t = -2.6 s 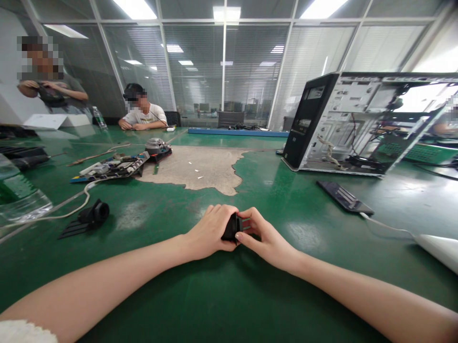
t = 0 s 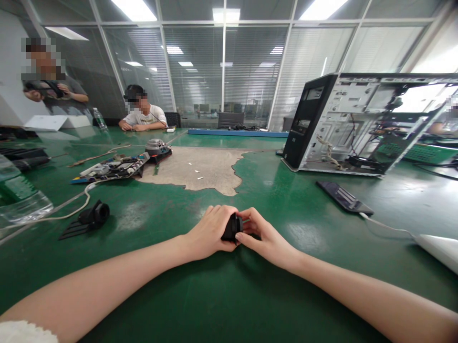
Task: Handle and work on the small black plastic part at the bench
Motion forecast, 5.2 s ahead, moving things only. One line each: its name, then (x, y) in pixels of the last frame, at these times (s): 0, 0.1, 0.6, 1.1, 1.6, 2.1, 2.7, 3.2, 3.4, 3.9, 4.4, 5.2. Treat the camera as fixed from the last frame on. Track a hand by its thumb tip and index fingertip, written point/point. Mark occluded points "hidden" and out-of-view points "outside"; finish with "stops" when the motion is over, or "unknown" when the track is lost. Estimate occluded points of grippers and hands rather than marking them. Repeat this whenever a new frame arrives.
right hand: (238, 234)/(236, 222) (239, 233)/(237, 222) (238, 236)/(236, 221) (238, 235)/(236, 221) (239, 231)/(237, 219) (239, 231)/(238, 219) (239, 232)/(238, 219) (241, 232)/(238, 221) (239, 232)/(237, 219) (240, 233)/(238, 218) (241, 225)/(244, 216) (241, 230)/(240, 226)

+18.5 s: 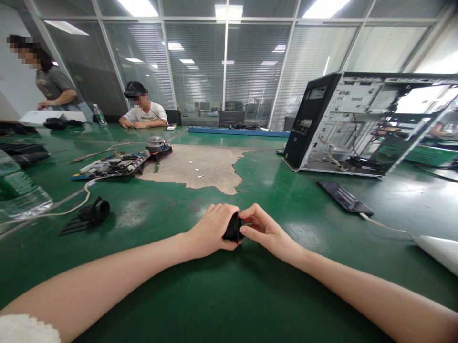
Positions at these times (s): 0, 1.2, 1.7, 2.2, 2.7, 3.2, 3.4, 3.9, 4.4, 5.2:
right hand: (243, 227)/(244, 221) (242, 227)/(242, 218) (243, 228)/(244, 220) (244, 229)/(245, 221) (243, 232)/(245, 222) (242, 239)/(245, 222) (242, 234)/(245, 222) (245, 222)/(248, 211) (237, 235)/(244, 226) (243, 231)/(241, 225)

